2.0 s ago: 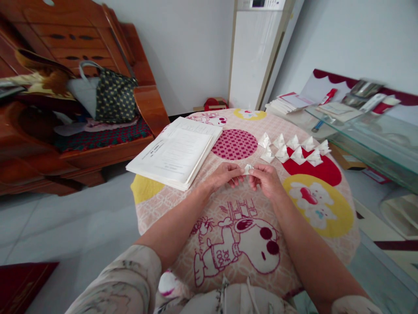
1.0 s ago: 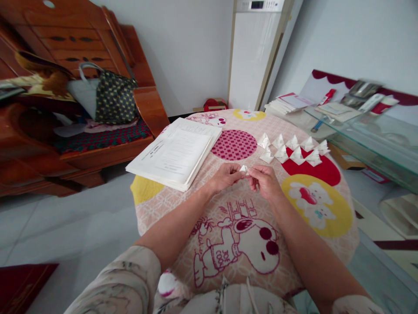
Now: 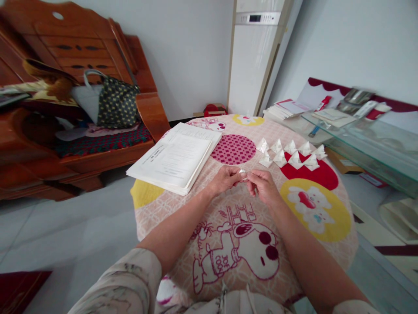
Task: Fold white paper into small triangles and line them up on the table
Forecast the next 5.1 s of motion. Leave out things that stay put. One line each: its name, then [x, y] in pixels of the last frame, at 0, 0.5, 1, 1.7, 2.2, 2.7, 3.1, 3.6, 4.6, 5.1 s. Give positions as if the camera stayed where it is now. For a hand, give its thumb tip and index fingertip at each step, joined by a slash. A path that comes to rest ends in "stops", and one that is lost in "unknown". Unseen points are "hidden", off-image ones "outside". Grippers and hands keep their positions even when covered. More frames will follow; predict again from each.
small folded white paper triangle: [242, 173] [240, 171] [238, 179] [236, 178] [236, 177] [237, 180] stops
left hand: [248, 174]/[239, 184] [241, 169]/[241, 169] [238, 180]/[239, 174] [230, 182]/[237, 175] [235, 179]/[236, 176] [232, 178]/[234, 177] [229, 177]/[233, 176] [233, 183]/[234, 182] [231, 182]/[238, 178] [234, 180]/[240, 178]
right hand: [247, 174]/[248, 185] [243, 175]/[238, 175] [241, 180]/[238, 172] [241, 183]/[235, 177] [241, 177]/[238, 181] [245, 179]/[241, 180] [241, 179]/[237, 181] [242, 182]/[240, 186] stops

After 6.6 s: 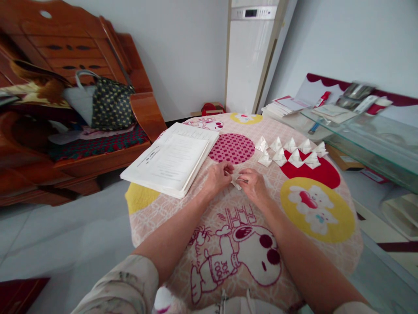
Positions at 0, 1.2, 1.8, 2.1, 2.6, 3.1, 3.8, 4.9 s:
small folded white paper triangle: [236, 182] [243, 179] [247, 184] [248, 184] [247, 182] [246, 183] [247, 186] [243, 181]
left hand: [227, 177]/[233, 172] [238, 182]/[239, 182] [238, 182]/[239, 182] [239, 182]/[239, 182] [239, 181]/[241, 181] [240, 182]/[241, 182] [239, 182]/[240, 182] [235, 173]/[235, 169]
right hand: [238, 180]/[236, 185] [248, 180]/[244, 180] [256, 185]/[246, 181] [256, 184]/[248, 182] [253, 181]/[249, 184] [250, 180]/[250, 177] [250, 182]/[249, 180] [259, 175]/[255, 173]

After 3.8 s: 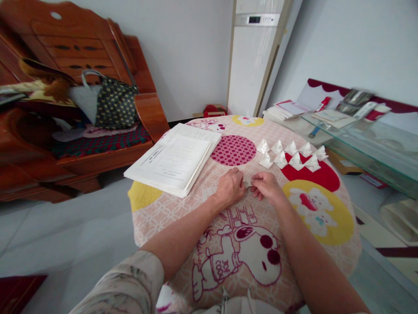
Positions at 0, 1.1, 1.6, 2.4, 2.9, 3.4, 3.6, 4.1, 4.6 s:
small folded white paper triangle: [248, 187] [244, 182] [249, 172] [334, 166] [329, 167] [331, 170] stops
left hand: [240, 183]/[242, 183] [237, 174]/[236, 170] [231, 172]/[232, 171] [230, 174]/[232, 173] [229, 174]/[232, 173] [232, 183]/[238, 179] [235, 186]/[242, 182] [235, 186]/[241, 181] [199, 166]/[202, 165]
right hand: [251, 183]/[250, 181] [260, 177]/[256, 174] [259, 178]/[255, 179] [340, 172]/[332, 172] [330, 173]/[325, 171] [268, 192]/[267, 196] stops

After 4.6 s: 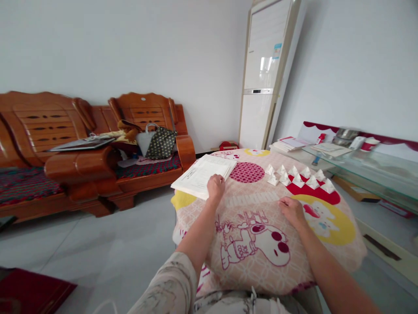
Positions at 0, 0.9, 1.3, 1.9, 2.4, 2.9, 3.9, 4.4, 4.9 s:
printed white paper sheet: [204, 174] [204, 174] [205, 174] [204, 174] [263, 184] [261, 183] [254, 198] [256, 207] [256, 208]
left hand: [222, 181]/[224, 182] [217, 186]/[215, 184] [214, 185]/[214, 185] [214, 179]/[214, 182] [246, 183]/[248, 189] [237, 186]/[239, 190] [233, 191]/[240, 191] [236, 195]/[243, 196] [237, 197]/[244, 198]
right hand: [278, 202]/[279, 207] [279, 202]/[280, 208] [279, 203]/[280, 208] [279, 203]/[280, 207] [278, 203]/[278, 207] [272, 199]/[279, 183] [269, 211]/[264, 204] [285, 193]/[278, 186] [279, 183]/[272, 181]

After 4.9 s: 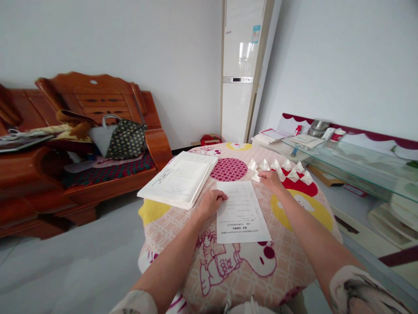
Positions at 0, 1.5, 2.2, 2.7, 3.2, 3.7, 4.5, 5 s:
printed white paper sheet: [240, 209] [239, 209] [241, 197] [240, 196] [242, 204] stops
left hand: [220, 199]/[227, 200] [228, 204]/[233, 203] [222, 182]/[229, 197] [223, 193]/[218, 183] [222, 202]/[221, 189] [221, 198]/[218, 186] stops
right hand: [262, 179]/[256, 177] [251, 241]/[240, 234] [257, 199]/[256, 202] [253, 194]/[255, 184] [256, 203]/[252, 199] [256, 200]/[254, 197] stops

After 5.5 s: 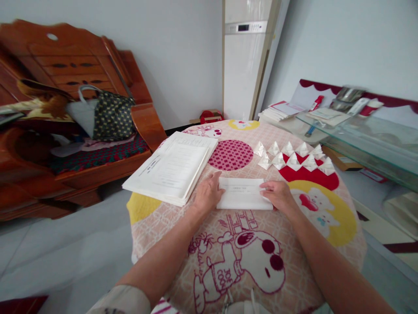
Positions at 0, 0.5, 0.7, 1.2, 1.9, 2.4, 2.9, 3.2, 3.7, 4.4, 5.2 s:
left hand: [221, 189]/[222, 174] [228, 194]/[240, 192] [234, 200]/[242, 194] [240, 203]/[243, 193] [240, 202]/[244, 194] [239, 202]/[243, 194] [240, 203]/[243, 192] stops
right hand: [261, 192]/[259, 187] [262, 191]/[258, 185] [262, 191]/[259, 185] [262, 191]/[259, 186] [262, 191]/[259, 186] [263, 191]/[258, 185] [264, 191]/[260, 186] [264, 190]/[259, 184] [254, 205]/[245, 207] unknown

